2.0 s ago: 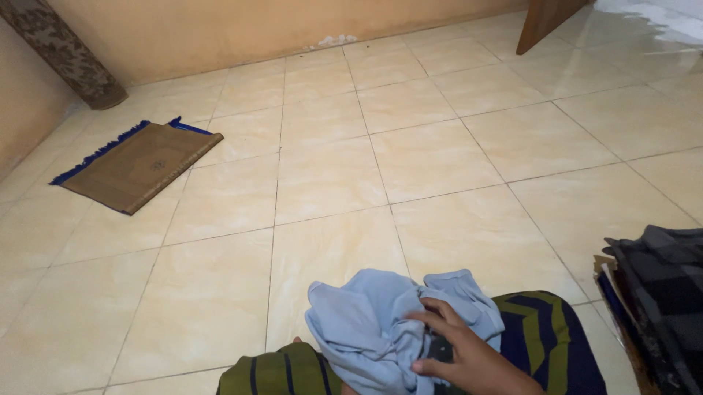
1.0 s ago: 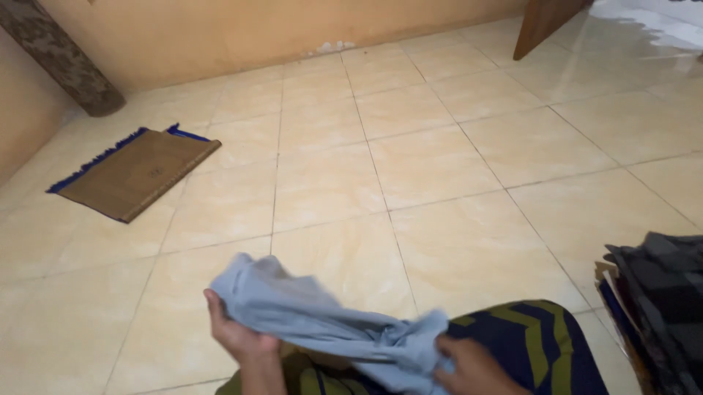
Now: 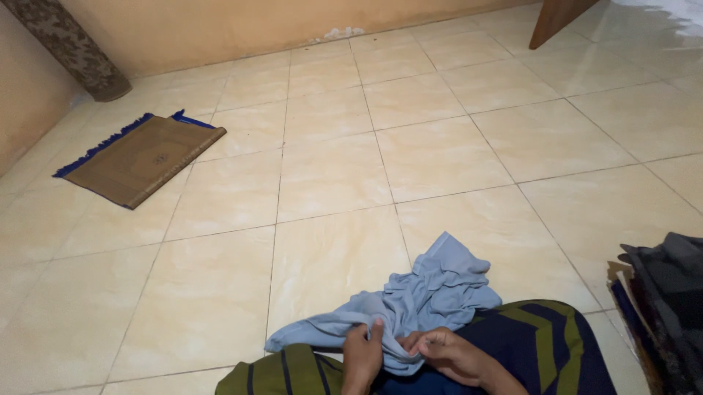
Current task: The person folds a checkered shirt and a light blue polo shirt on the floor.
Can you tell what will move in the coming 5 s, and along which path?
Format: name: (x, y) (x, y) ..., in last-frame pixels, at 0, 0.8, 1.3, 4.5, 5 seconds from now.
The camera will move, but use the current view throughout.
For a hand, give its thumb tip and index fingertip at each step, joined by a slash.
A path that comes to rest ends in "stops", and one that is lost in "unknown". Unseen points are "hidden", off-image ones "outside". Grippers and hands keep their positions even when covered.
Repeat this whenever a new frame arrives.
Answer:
light blue polo shirt: (412, 302) (411, 302) (424, 307) (426, 318) (462, 293)
left hand: (379, 320)/(371, 340) (338, 321)/(347, 314) (400, 357)/(404, 342) (381, 293)/(380, 289) (390, 288)/(370, 276)
right hand: (419, 345)/(410, 349) (454, 292)/(446, 296) (420, 359)/(399, 347) unknown

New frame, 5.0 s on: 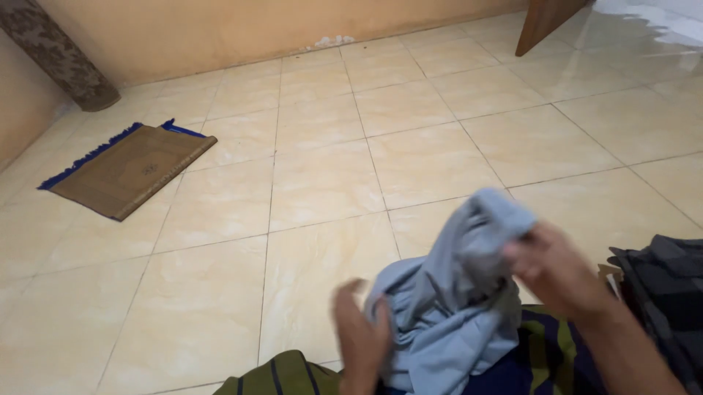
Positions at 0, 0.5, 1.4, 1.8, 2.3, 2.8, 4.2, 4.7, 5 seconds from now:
light blue polo shirt: (456, 302) (464, 276) (437, 280) (441, 280) (379, 280) (396, 327) (417, 334) (371, 313) (389, 261)
left hand: (384, 297)/(364, 285) (452, 327)/(429, 327) (352, 266)/(337, 263) (400, 357)/(384, 342) (388, 294)/(385, 278) (380, 292)/(388, 295) outside/(434, 367) (319, 312)/(298, 284) (280, 291)/(258, 269)
right hand: (520, 252)/(507, 248) (500, 246)/(486, 210) (553, 253)/(539, 244) (548, 141)/(548, 129) (404, 330)/(410, 294) (422, 315)/(426, 315) (405, 356)/(397, 344) (439, 292)/(435, 286) (600, 179)/(598, 178)

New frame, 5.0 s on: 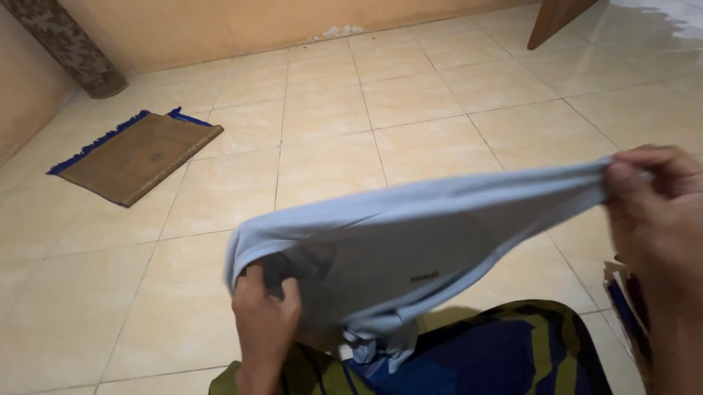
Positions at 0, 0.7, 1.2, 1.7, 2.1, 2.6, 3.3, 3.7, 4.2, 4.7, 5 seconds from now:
light blue polo shirt: (395, 250) (448, 265) (399, 305) (399, 308) (398, 288) (395, 273) (378, 251) (331, 246) (122, 137) (315, 249) (336, 253)
left hand: (286, 278)/(264, 257) (336, 284)/(318, 308) (322, 324)/(318, 318) (359, 305)/(358, 296) (313, 273)/(314, 269) (272, 231)/(276, 223) (248, 220)/(253, 222) (220, 216)/(199, 220) (67, 189)/(56, 190) (396, 302)/(388, 295) (441, 315)/(436, 300)
right hand: (612, 171)/(609, 171) (584, 166)/(590, 167) (455, 286)/(452, 267) (411, 282)/(401, 248) (442, 237)/(440, 230) (472, 226)/(451, 202) (484, 157)/(472, 160) (387, 112)/(385, 118) outside/(301, 5) (419, 201)/(426, 196) (423, 259)/(448, 270)

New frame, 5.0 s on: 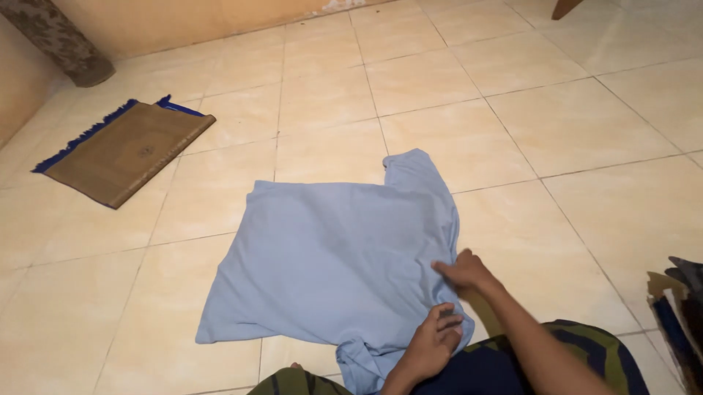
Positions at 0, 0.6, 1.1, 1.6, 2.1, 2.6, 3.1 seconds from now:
light blue polo shirt: (341, 258) (356, 250) (386, 257) (380, 260) (382, 257) (383, 246) (399, 248)
left hand: (456, 330)/(450, 312) (274, 322)/(263, 321) (314, 345)/(304, 341) (308, 362)/(299, 355) (302, 342)/(290, 334) (288, 314)/(281, 307) (320, 317)/(309, 326)
right hand: (435, 263)/(461, 274) (478, 269)/(475, 267) (525, 262)/(562, 254) (498, 284)/(510, 273) (483, 297)/(492, 272) (525, 267)/(528, 252) (540, 268)/(563, 277)

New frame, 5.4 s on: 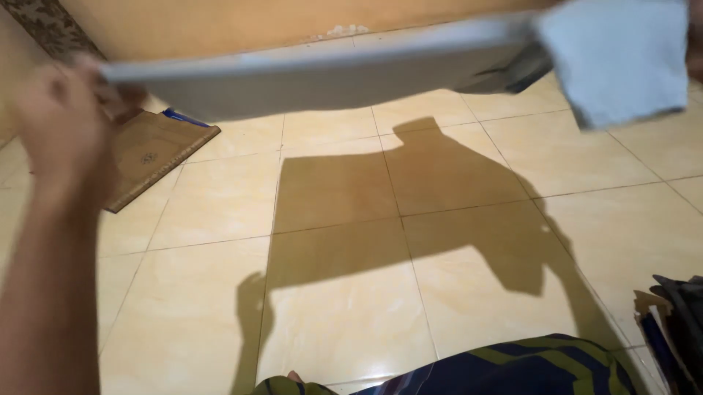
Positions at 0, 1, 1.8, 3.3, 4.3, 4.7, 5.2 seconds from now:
light blue polo shirt: (362, 71) (398, 235) (409, 273) (384, 237) (387, 264) stops
left hand: (90, 70)/(107, 87) (286, 333)/(278, 334) (291, 370)/(279, 369) (301, 268)/(291, 265) (270, 353)/(266, 353) (270, 361)/(270, 361) (260, 363)/(268, 361)

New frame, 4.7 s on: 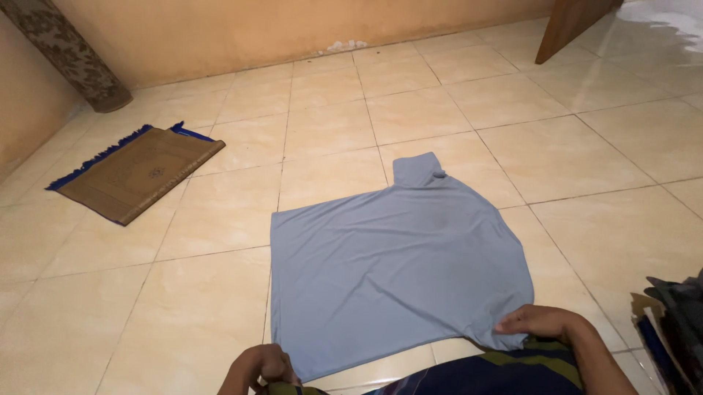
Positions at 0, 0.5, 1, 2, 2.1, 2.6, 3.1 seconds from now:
light blue polo shirt: (398, 269) (398, 270) (398, 271) (388, 236) (387, 238) (389, 232) (393, 253)
left hand: (278, 369)/(277, 369) (267, 372)/(275, 369) (274, 367)/(274, 363) (284, 295)/(265, 297) (283, 299)/(267, 304) (270, 285)/(268, 290) (271, 341)/(264, 343)
right hand: (498, 326)/(497, 329) (523, 317)/(522, 322) (520, 339)/(518, 337) (502, 257)/(512, 245) (506, 265)/(519, 255) (519, 246)/(519, 250) (526, 267)/(533, 270)

